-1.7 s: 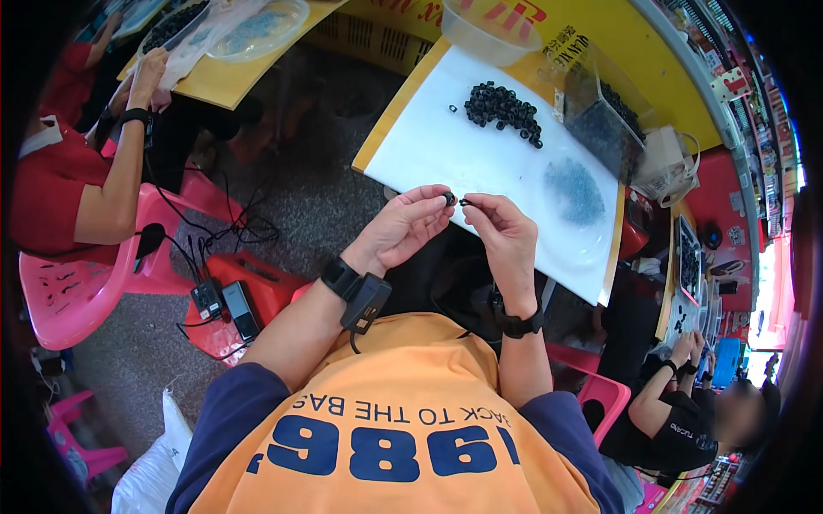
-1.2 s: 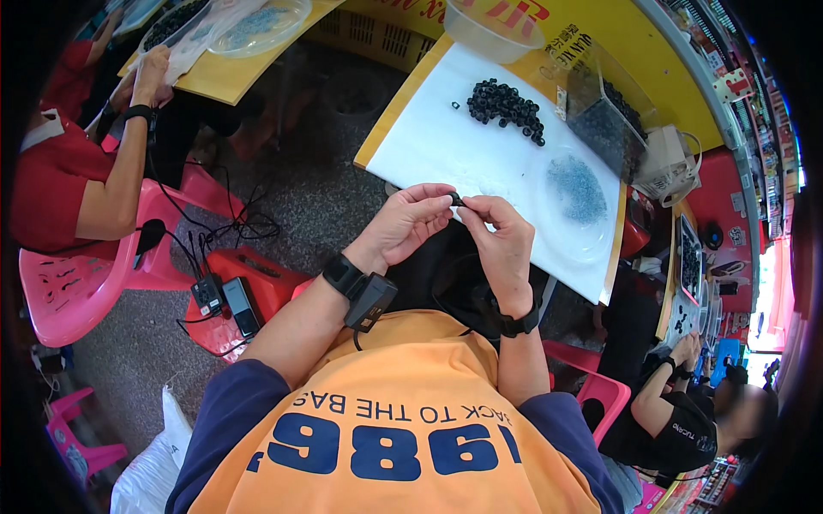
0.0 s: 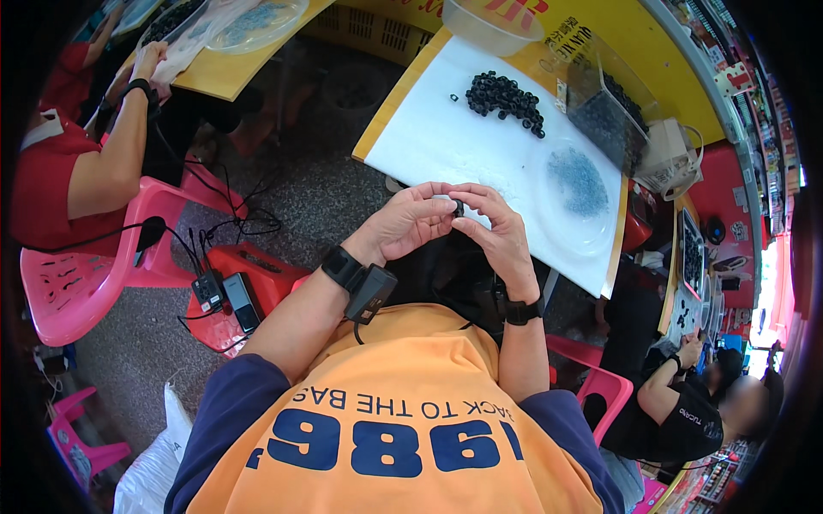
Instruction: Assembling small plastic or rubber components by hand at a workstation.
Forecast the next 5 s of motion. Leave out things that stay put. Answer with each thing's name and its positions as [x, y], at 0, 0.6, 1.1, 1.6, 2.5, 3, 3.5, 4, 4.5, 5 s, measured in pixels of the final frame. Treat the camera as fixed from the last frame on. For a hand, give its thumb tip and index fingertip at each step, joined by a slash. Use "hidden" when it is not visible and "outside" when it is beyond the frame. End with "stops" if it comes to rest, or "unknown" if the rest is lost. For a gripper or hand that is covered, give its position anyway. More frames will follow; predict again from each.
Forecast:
black plastic cap: [458, 208] [460, 204] [446, 214] [436, 216] hidden hidden hidden hidden hidden hidden
black plastic cap: hidden hidden hidden hidden hidden [485, 139] [454, 204] [442, 199] stops
left hand: [447, 201]/[455, 188] [448, 199]/[456, 186] [477, 244]/[486, 199] [469, 231]/[469, 219] [413, 156]/[463, 178] [433, 171]/[453, 183] [442, 198]/[447, 190] [434, 193]/[441, 191] stops
right hand: [457, 219]/[456, 190] [455, 215]/[456, 191] [447, 227]/[443, 205] [439, 223]/[432, 207] [528, 115]/[526, 110] [486, 149]/[486, 135] [460, 219]/[461, 200] [567, 251]/[573, 245] [558, 244]/[569, 239] [597, 236]/[597, 236]

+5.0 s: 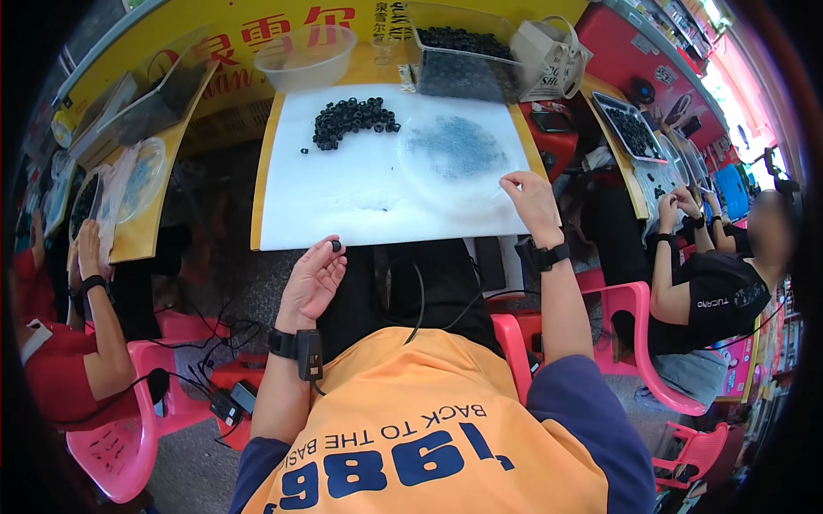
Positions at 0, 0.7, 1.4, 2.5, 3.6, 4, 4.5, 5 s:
black plastic cap: [336, 245] [339, 242] [348, 242] [313, 226] [335, 233] [340, 234] [347, 238] [354, 248]
small black ring: [305, 150] [305, 150] [305, 150] [316, 146] [342, 228] [345, 233] hidden hidden
left hand: [326, 246]/[333, 240] [326, 243]/[334, 232] [336, 248]/[342, 230] [302, 234]/[306, 222] [325, 239]/[332, 233] [327, 239]/[334, 232] [334, 240]/[341, 231] [343, 246]/[353, 248]
right hand: [507, 180]/[509, 179] [485, 177]/[491, 177] [350, 242]/[342, 233] [315, 149]/[319, 143] [346, 233]/[344, 223] [349, 239]/[349, 227] [352, 250]/[350, 234] [355, 260]/[341, 242]

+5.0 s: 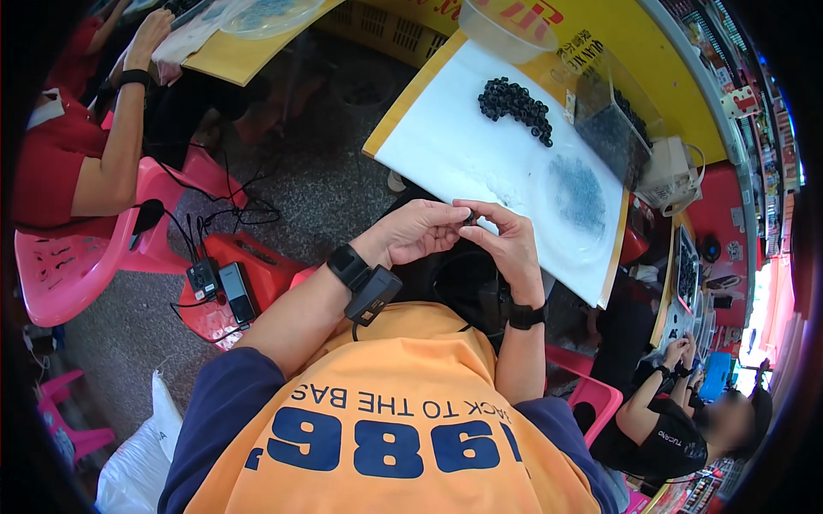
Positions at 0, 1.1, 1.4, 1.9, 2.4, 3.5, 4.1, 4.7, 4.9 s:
black plastic cap: [469, 218] [453, 220] [453, 225] [490, 206] hidden hidden hidden hidden hidden
left hand: [460, 210]/[466, 217] [483, 256]/[495, 206] [480, 254]/[489, 222] [464, 209]/[479, 178] [446, 176]/[477, 194] [445, 204]/[452, 206] [440, 205]/[447, 202] stops
right hand: [464, 230]/[462, 206] [456, 233]/[452, 207] [454, 238]/[450, 216] [493, 220]/[480, 199] [532, 120]/[531, 112] [561, 227]/[561, 221] [593, 239]/[595, 234] [603, 240]/[600, 235] [600, 243]/[597, 239]

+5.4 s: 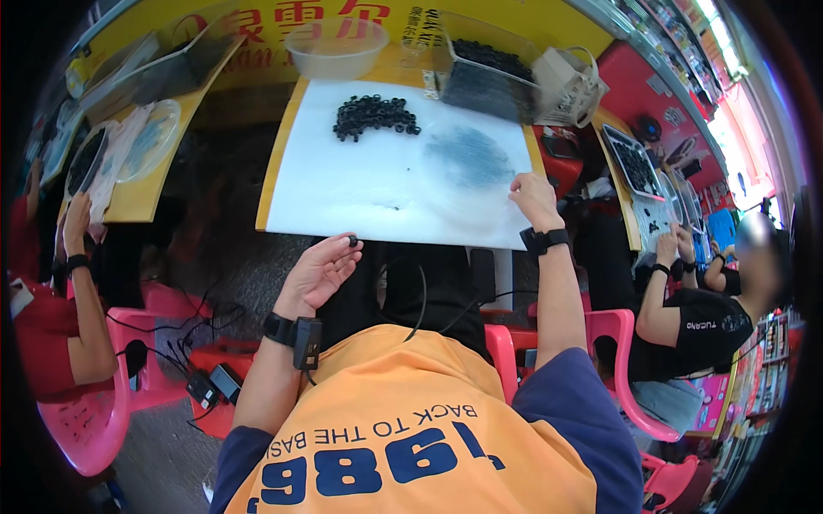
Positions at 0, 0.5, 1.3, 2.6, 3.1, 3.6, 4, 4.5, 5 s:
black plastic cap: [352, 240] [356, 236] [356, 232] [352, 230] [355, 229] [358, 230] [361, 232] [362, 235] [370, 250]
left hand: [341, 241]/[350, 236] [346, 241]/[354, 228] [346, 236]/[355, 227] [343, 236]/[350, 224] [344, 235]/[352, 224] [348, 236]/[355, 226] [350, 236]/[357, 226] [350, 238]/[359, 228] [358, 247]/[368, 236]
right hand: [516, 193]/[516, 190] [375, 229]/[372, 222] [361, 244]/[354, 228] [375, 235]/[368, 221] [375, 231]/[370, 220] [376, 233]/[373, 225] [372, 238]/[372, 229] [367, 246]/[367, 234] [370, 263]/[361, 242]

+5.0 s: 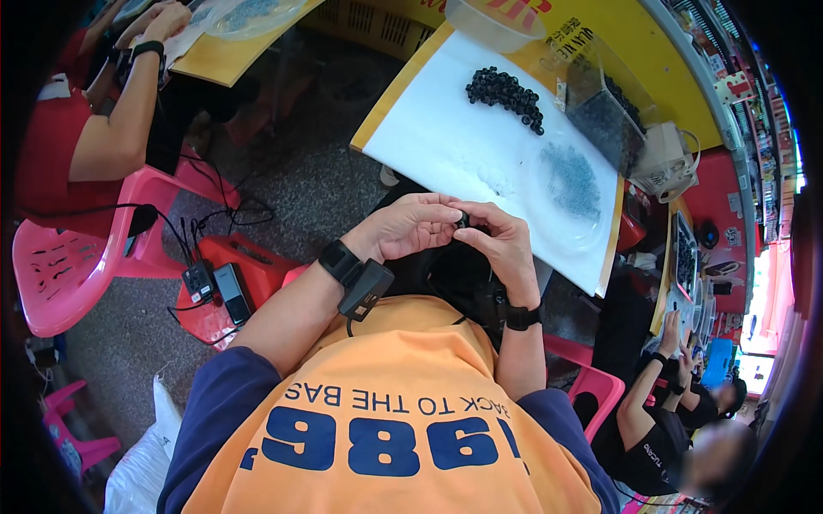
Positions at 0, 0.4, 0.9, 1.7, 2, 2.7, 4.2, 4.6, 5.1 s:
black plastic cap: [463, 220] [464, 221] [470, 221] [443, 207] [444, 201] hidden hidden hidden hidden
black plastic cap: hidden hidden hidden hidden hidden hidden [416, 192] [451, 179] [476, 170]
left hand: [454, 212]/[464, 205] [455, 215]/[467, 202] [457, 214]/[467, 201] [474, 228]/[478, 205] [467, 209]/[474, 189] [424, 156]/[461, 180] [406, 182]/[421, 188] [444, 170]/[455, 177] [470, 161]/[481, 166]
right hand: [457, 233]/[458, 208] [459, 232]/[458, 209] [468, 231]/[466, 208] [444, 220]/[439, 195] [446, 208]/[437, 189] [535, 95]/[527, 94] [593, 230]/[596, 227] [573, 221]/[577, 219] [580, 221]/[583, 216]

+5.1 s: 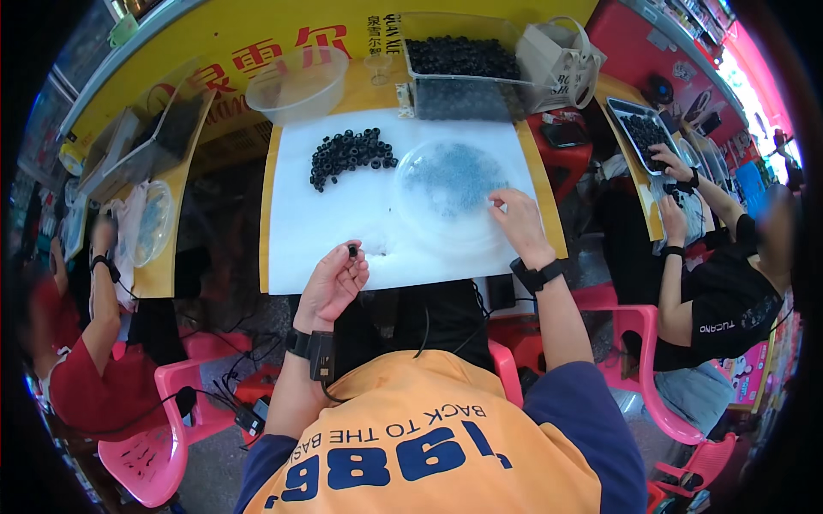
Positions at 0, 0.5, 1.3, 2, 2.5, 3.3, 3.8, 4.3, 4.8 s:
small black ring: hidden hidden hidden hidden [352, 188] [359, 231] [357, 239] [363, 244] hidden
left hand: [341, 249]/[355, 243] [359, 253]/[365, 245] [356, 245]/[362, 238] [343, 244]/[350, 231] [340, 245]/[346, 233] [340, 246]/[347, 233] [347, 245]/[356, 233] [354, 247]/[363, 235] [356, 254]/[367, 245]
right hand: [494, 206]/[496, 198] [372, 243]/[371, 236] [366, 253]/[357, 241] [349, 184]/[347, 177] [355, 192]/[348, 181] [362, 235]/[355, 227] [363, 242]/[361, 236] [367, 250]/[368, 241] [368, 260]/[371, 251]

